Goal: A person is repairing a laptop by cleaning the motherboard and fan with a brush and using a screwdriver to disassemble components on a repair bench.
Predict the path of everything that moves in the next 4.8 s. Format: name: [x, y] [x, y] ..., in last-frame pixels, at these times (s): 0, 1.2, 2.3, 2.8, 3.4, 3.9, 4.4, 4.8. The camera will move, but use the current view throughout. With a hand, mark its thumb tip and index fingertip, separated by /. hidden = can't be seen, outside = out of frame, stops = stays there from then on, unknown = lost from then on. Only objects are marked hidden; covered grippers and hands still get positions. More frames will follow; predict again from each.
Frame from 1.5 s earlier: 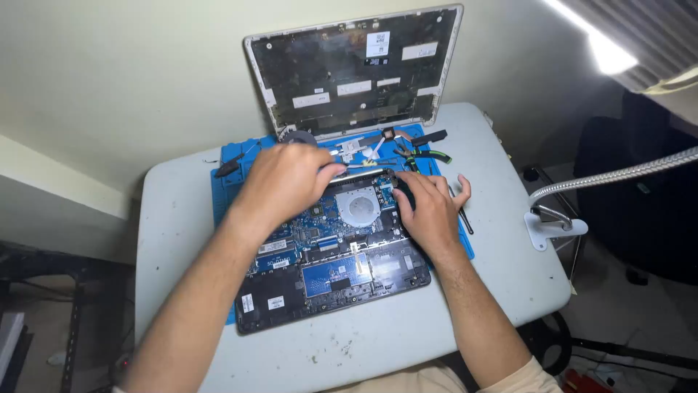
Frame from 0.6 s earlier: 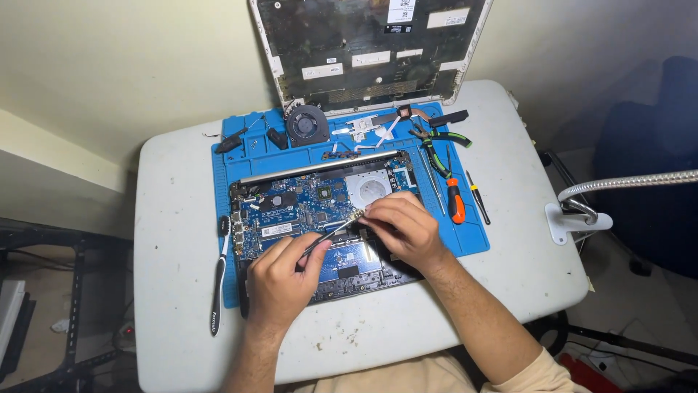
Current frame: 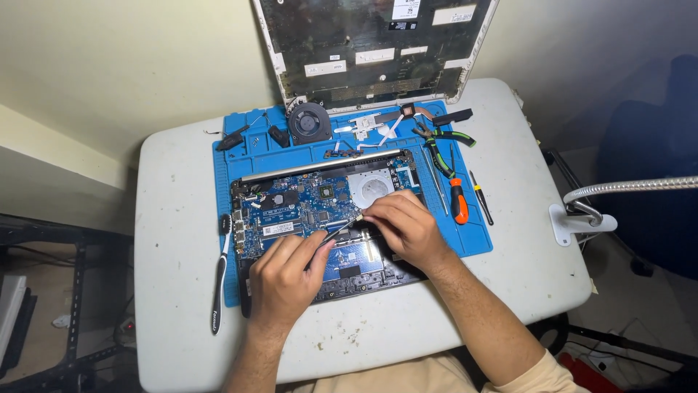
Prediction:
black-handled precision screwdriver with blue cap: [335, 233] [347, 227] [344, 222] [360, 165] [391, 151] [414, 159] hidden hidden
left hand: [331, 242]/[324, 236] [328, 249]/[322, 240] [328, 242]/[321, 234] [339, 163]/[339, 163] [383, 155]/[380, 156] [404, 161]/[402, 160] [432, 140]/[406, 158] [423, 142]/[414, 141]
right hand: [367, 219]/[366, 214] [401, 190]/[397, 193] [398, 195]/[389, 183] [420, 185]/[420, 175] [417, 188]/[411, 186] [419, 189]/[411, 187] [416, 187]/[411, 183] [415, 187]/[413, 182]

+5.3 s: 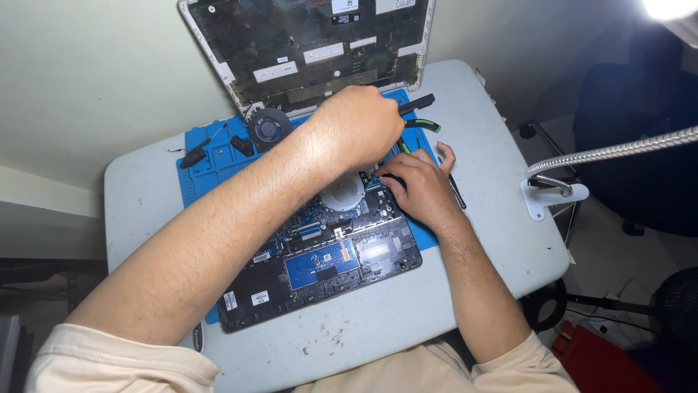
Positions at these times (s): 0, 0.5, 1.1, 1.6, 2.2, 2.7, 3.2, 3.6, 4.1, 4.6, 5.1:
black-handled precision screwdriver with blue cap: hidden hidden hidden hidden [324, 170] [344, 318] [337, 317] [334, 316] [328, 318] stops
white and black toothbrush: [199, 337] [199, 337] [199, 337] [199, 337] [199, 337] [199, 337] [199, 337] [199, 337] [180, 280] [191, 288] [193, 284]
left hand: [380, 132]/[373, 136] [385, 124]/[375, 133] [382, 123]/[376, 130] [385, 128]/[378, 134] [297, 175]/[300, 172] [326, 332]/[318, 320] [322, 327]/[315, 320] [325, 330]/[314, 318] [210, 289]/[198, 279] [208, 298]/[194, 284] [209, 288]/[189, 277]
right hand: [381, 179]/[380, 175] [381, 180]/[379, 174] [381, 180]/[379, 174] [382, 180]/[379, 174] [380, 180]/[379, 174] [371, 185]/[376, 179] [374, 179]/[376, 177] [381, 171]/[371, 160] [360, 191]/[372, 195] [375, 175]/[369, 183] [399, 157]/[411, 168]

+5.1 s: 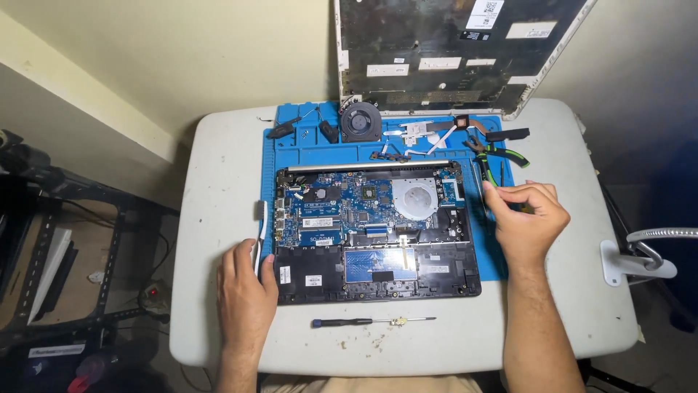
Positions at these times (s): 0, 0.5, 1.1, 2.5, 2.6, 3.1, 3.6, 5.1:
white and black toothbrush: [260, 251] [252, 232] [265, 231] [284, 224] [285, 224] [263, 220] [297, 221] [295, 235]
left hand: [268, 259]/[253, 243] [238, 245]/[247, 228] [247, 239]/[260, 230] [273, 229]/[286, 224] [275, 227]/[287, 224] [253, 224]/[262, 221] [289, 227]/[299, 224] [284, 244]/[295, 243]
right hand: [487, 183]/[498, 197] [498, 176]/[517, 171] [456, 192]/[449, 171] [453, 190]/[456, 173] stops

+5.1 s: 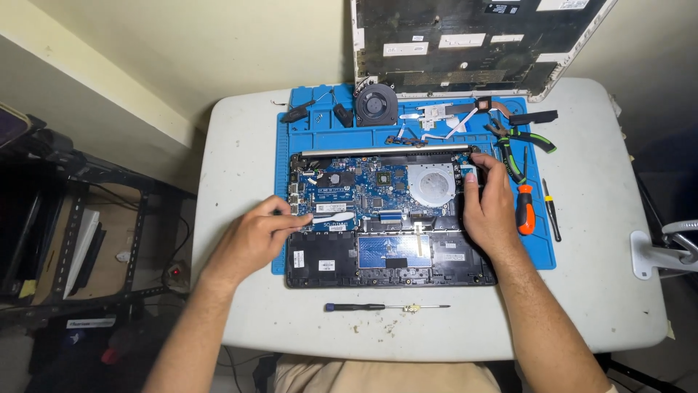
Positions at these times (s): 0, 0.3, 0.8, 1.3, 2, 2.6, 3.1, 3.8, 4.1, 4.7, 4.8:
white and black toothbrush: [309, 222] [310, 220] [288, 222] [334, 200] [349, 196] [333, 207] [337, 177] [368, 167] [375, 170] [372, 212] [359, 203]
left hand: [297, 230]/[309, 229] [300, 228]/[311, 226] [276, 226]/[287, 221] [323, 211]/[332, 207] [340, 207]/[349, 204] [322, 214]/[332, 212] [329, 188]/[338, 181] [359, 174]/[367, 171] [366, 178]/[374, 177] [360, 214]/[368, 213] [347, 211]/[354, 208]

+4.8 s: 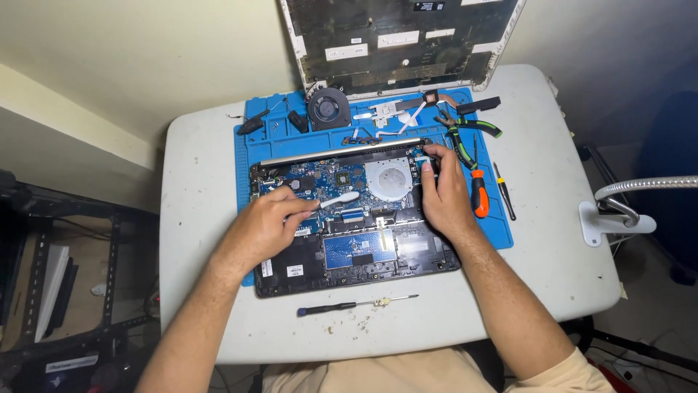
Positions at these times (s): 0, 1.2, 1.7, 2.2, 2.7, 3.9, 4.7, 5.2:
white and black toothbrush: [317, 205] [313, 222] [326, 219] [341, 219] [353, 212] [374, 203] [395, 190] [395, 176]
left hand: [306, 214]/[314, 210] [295, 234]/[309, 231] [312, 227]/[324, 226] [324, 226]/[338, 225] [336, 222]/[349, 220] [364, 217]/[375, 214] [381, 199]/[394, 196] [381, 185]/[392, 181]
right hand: [429, 165]/[428, 152] [427, 165]/[429, 152] [429, 165]/[429, 153] [430, 164]/[429, 153] [431, 164]/[429, 153] [449, 158]/[437, 150] [472, 158]/[444, 150] [471, 157]/[444, 151]

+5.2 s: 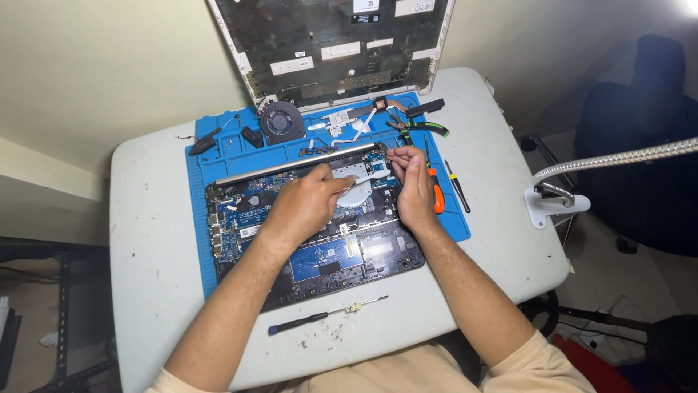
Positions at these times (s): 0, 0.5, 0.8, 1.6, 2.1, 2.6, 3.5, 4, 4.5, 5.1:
white and black toothbrush: [353, 182] [297, 205] [273, 224] [284, 229] [287, 230] [291, 232] [358, 172] [352, 158] [362, 187] [350, 163]
left hand: [340, 193]/[351, 188] [290, 218]/[296, 203] [267, 236]/[264, 223] [278, 241]/[279, 229] [280, 241]/[281, 229] [283, 242]/[284, 229] [342, 187]/[355, 183] [339, 169]/[348, 169] [350, 193]/[359, 191] [337, 176]/[348, 175]
right hand: [423, 158]/[398, 154] [392, 164]/[394, 153] [377, 208]/[389, 192] [387, 209]/[374, 195] [400, 210]/[383, 194] [396, 210]/[391, 198] [405, 185]/[403, 180] stops

